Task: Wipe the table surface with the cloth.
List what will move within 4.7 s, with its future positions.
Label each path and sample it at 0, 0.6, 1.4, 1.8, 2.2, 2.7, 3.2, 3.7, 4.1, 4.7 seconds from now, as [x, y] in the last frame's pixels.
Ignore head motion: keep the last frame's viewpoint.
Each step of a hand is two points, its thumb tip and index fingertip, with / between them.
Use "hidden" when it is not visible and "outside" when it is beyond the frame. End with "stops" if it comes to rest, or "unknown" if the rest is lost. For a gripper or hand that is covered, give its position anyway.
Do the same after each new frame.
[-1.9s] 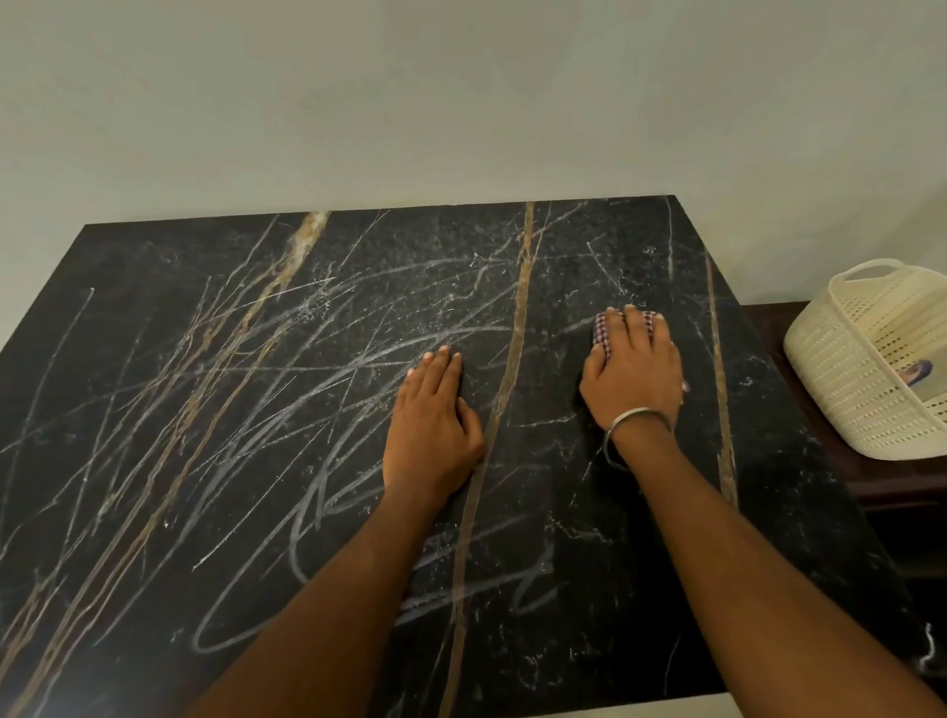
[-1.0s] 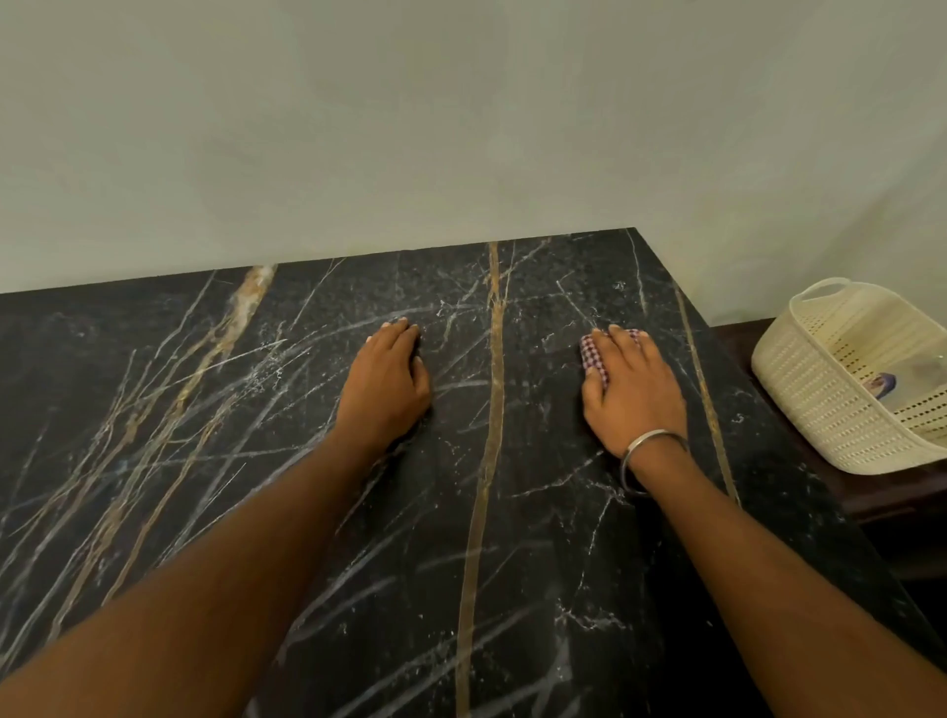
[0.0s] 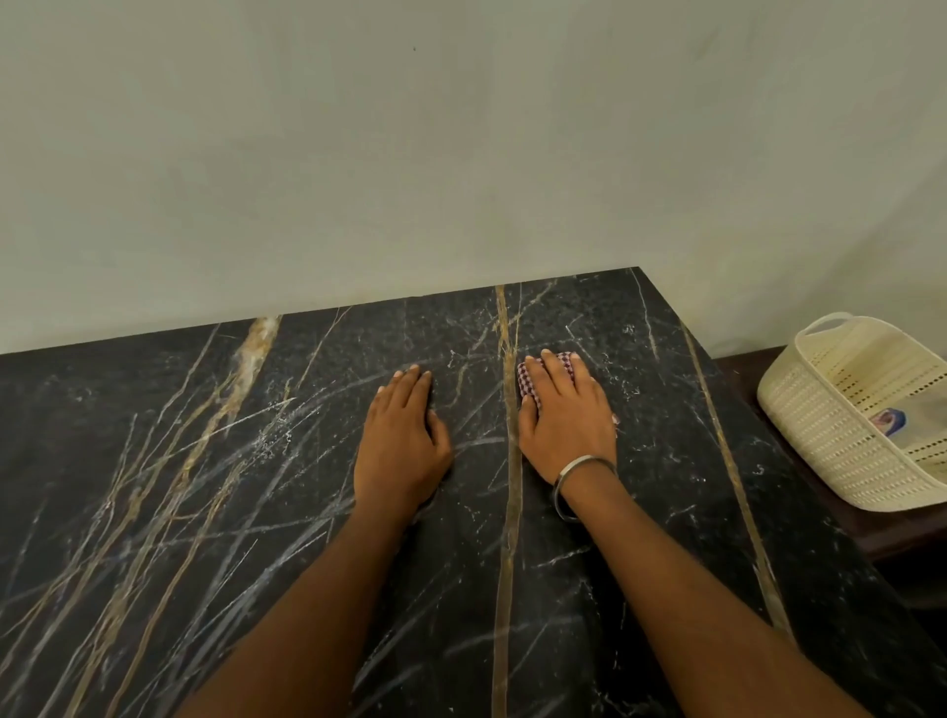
checkered cloth: [545, 376] [545, 355] [545, 328] [543, 312] [557, 302] [536, 296] [489, 295] [453, 299] [481, 298] [436, 313]
left hand: [435, 411]/[425, 367] [435, 410]/[423, 365] [434, 412]/[424, 367] [435, 409]/[424, 365] [434, 408]/[422, 365] [433, 410]/[423, 368] [433, 409]/[423, 368] [434, 409]/[422, 367] [432, 409]/[420, 367] [300, 429]/[291, 388]
right hand: [532, 398]/[538, 358] [529, 374]/[538, 337] [538, 342]/[543, 310] [522, 329]/[532, 298] [543, 314]/[555, 286] [522, 310]/[529, 289] [484, 309]/[488, 287] [439, 314]/[442, 291] [461, 313]/[468, 289] [417, 331]/[426, 304]

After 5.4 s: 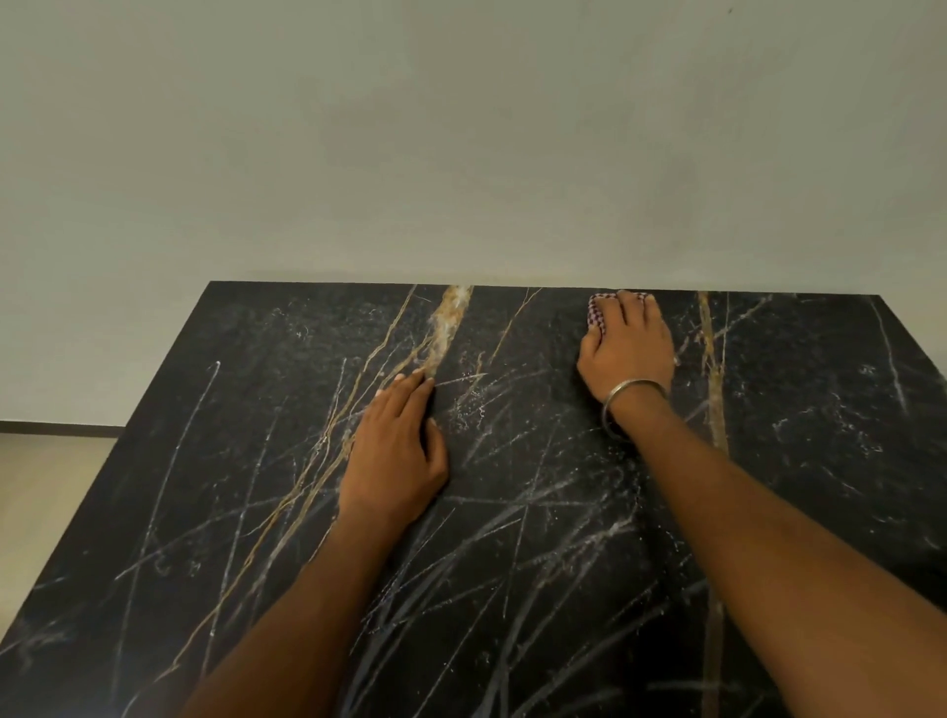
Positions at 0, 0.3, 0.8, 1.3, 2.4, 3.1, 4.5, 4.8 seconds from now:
checkered cloth: [616, 312] [596, 311] [558, 291] [600, 323] [695, 372] [660, 416] [677, 489] [738, 504]
right hand: [587, 330]/[597, 300] [582, 327]/[590, 297] [546, 304]/[554, 276] [581, 342]/[588, 307] [663, 389]/[676, 351] [637, 435]/[646, 392] [663, 517]/[665, 463] [705, 526]/[716, 473]

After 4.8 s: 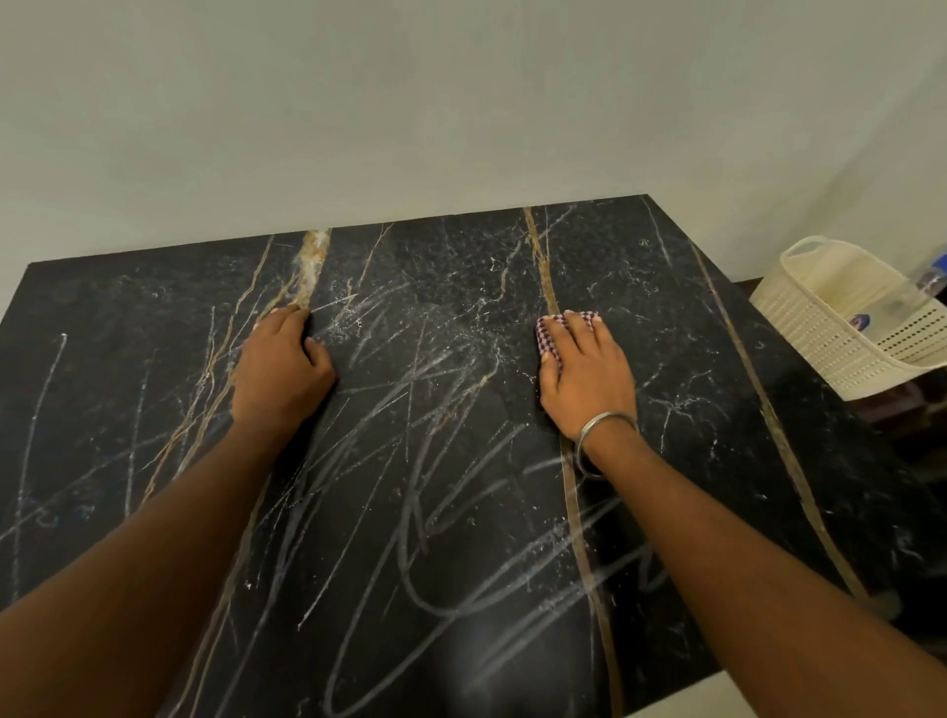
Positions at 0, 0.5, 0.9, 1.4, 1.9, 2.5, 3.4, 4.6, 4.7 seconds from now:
checkered cloth: [565, 336] [596, 357] [531, 388] [612, 393] [620, 422] [664, 454] [637, 516] [607, 576] [533, 593]
left hand: [312, 341]/[301, 309] [310, 368]/[303, 337] [328, 393]/[316, 355] [329, 419]/[319, 382] [329, 451]/[318, 409] [328, 457]/[318, 415] [331, 518]/[322, 465] [250, 553]/[251, 498] [229, 554]/[228, 499]
right hand: [546, 358]/[549, 321] [581, 376]/[582, 340] [517, 415]/[516, 372] [584, 415]/[588, 373] [606, 446]/[608, 401] [650, 483]/[650, 431] [605, 552]/[608, 490] [571, 614]/[577, 541] [510, 637]/[518, 556]

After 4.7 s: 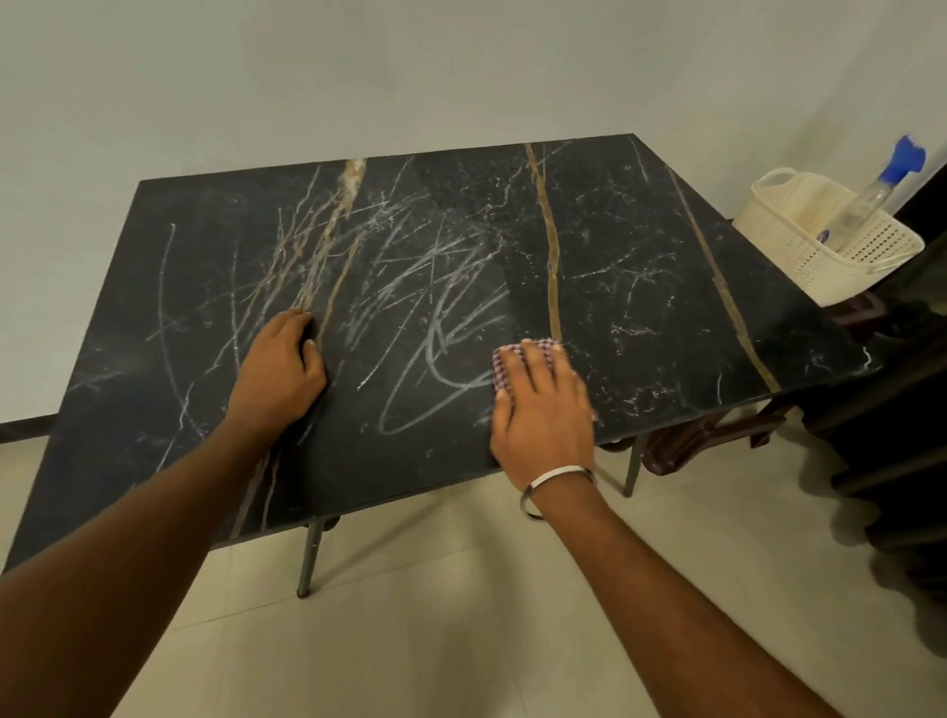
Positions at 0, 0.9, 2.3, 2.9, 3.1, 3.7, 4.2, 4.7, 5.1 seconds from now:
checkered cloth: [524, 366] [435, 360] [444, 314] [430, 295] [489, 278] [468, 273] [442, 254] [418, 245] [470, 229]
left hand: [310, 343]/[306, 314] [303, 347]/[298, 313] [306, 347]/[297, 309] [306, 347]/[296, 304] [306, 347]/[296, 304] [309, 347]/[300, 304] [323, 281]/[319, 252] [313, 244]/[308, 222] [313, 242]/[307, 218]
right hand: [507, 390]/[514, 347] [424, 387]/[431, 343] [438, 332]/[440, 293] [422, 313]/[423, 278] [473, 296]/[480, 264] [454, 290]/[460, 259] [430, 273]/[434, 243] [405, 263]/[410, 234] [452, 243]/[461, 217]

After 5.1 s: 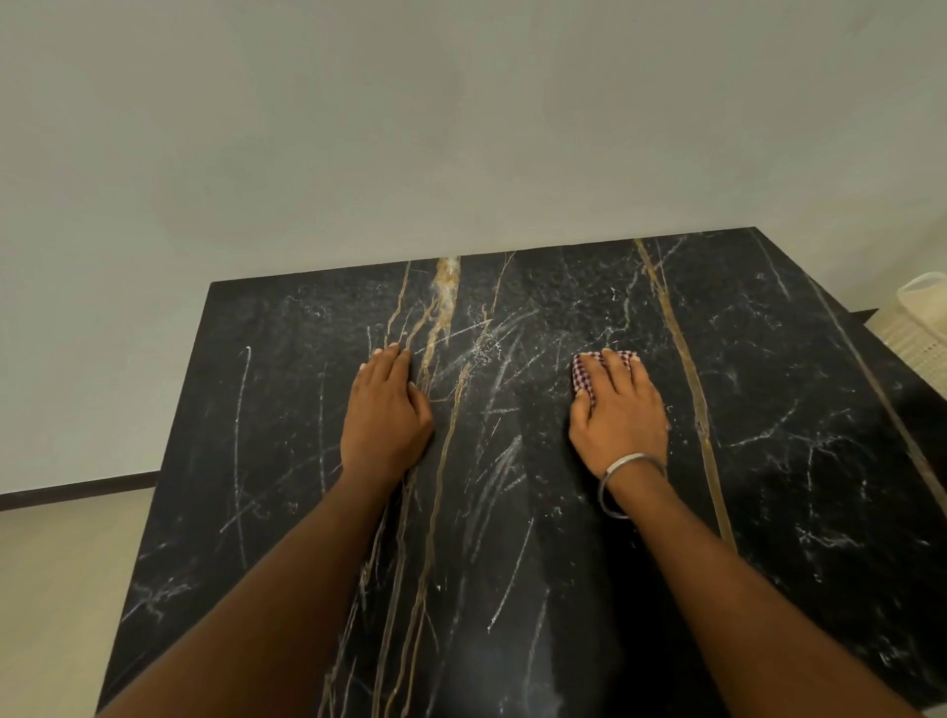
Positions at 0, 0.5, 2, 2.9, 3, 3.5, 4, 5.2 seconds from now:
checkered cloth: [601, 375] [585, 359] [525, 310] [536, 280] [541, 279] [514, 263] [472, 261] [425, 279]
right hand: [579, 393]/[586, 355] [572, 378]/[580, 342] [506, 329]/[511, 299] [523, 295]/[527, 268] [528, 292]/[533, 266] [502, 278]/[507, 252] [469, 272]/[470, 248] [412, 299]/[414, 270]

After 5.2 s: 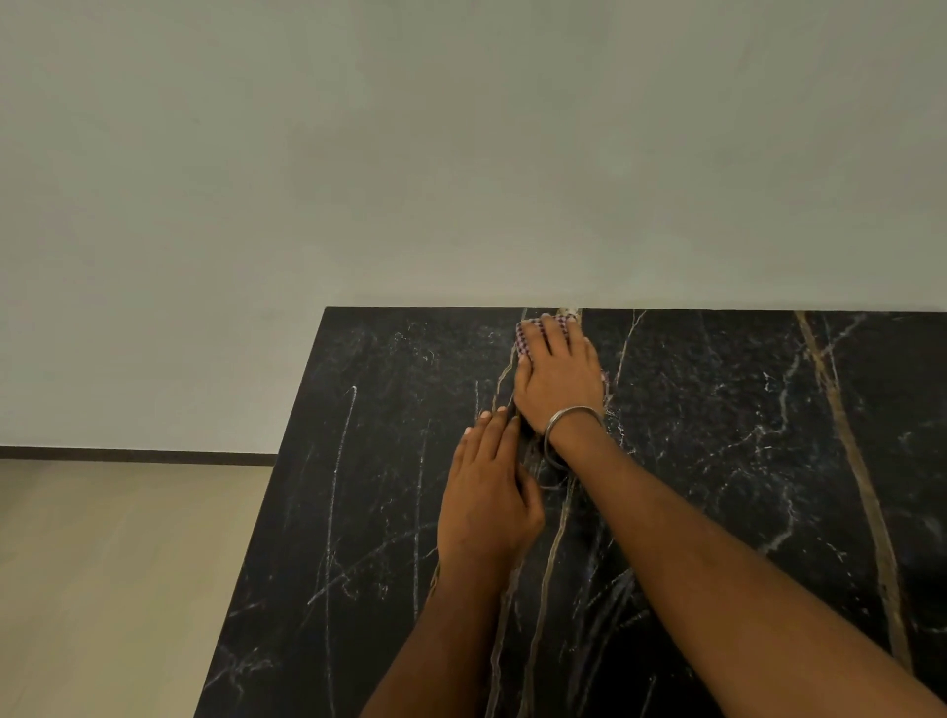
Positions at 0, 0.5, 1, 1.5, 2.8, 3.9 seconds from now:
checkered cloth: [545, 336] [576, 357] [617, 397] [621, 446] [650, 519] [539, 611]
left hand: [525, 464]/[515, 409] [524, 463]/[514, 411] [463, 474]/[461, 426] [421, 502]/[416, 450] stops
right hand: [528, 357]/[532, 323] [557, 374]/[565, 339] [589, 415]/[600, 376] [600, 467]/[611, 422] [625, 542]/[639, 489] [515, 652]/[521, 577]

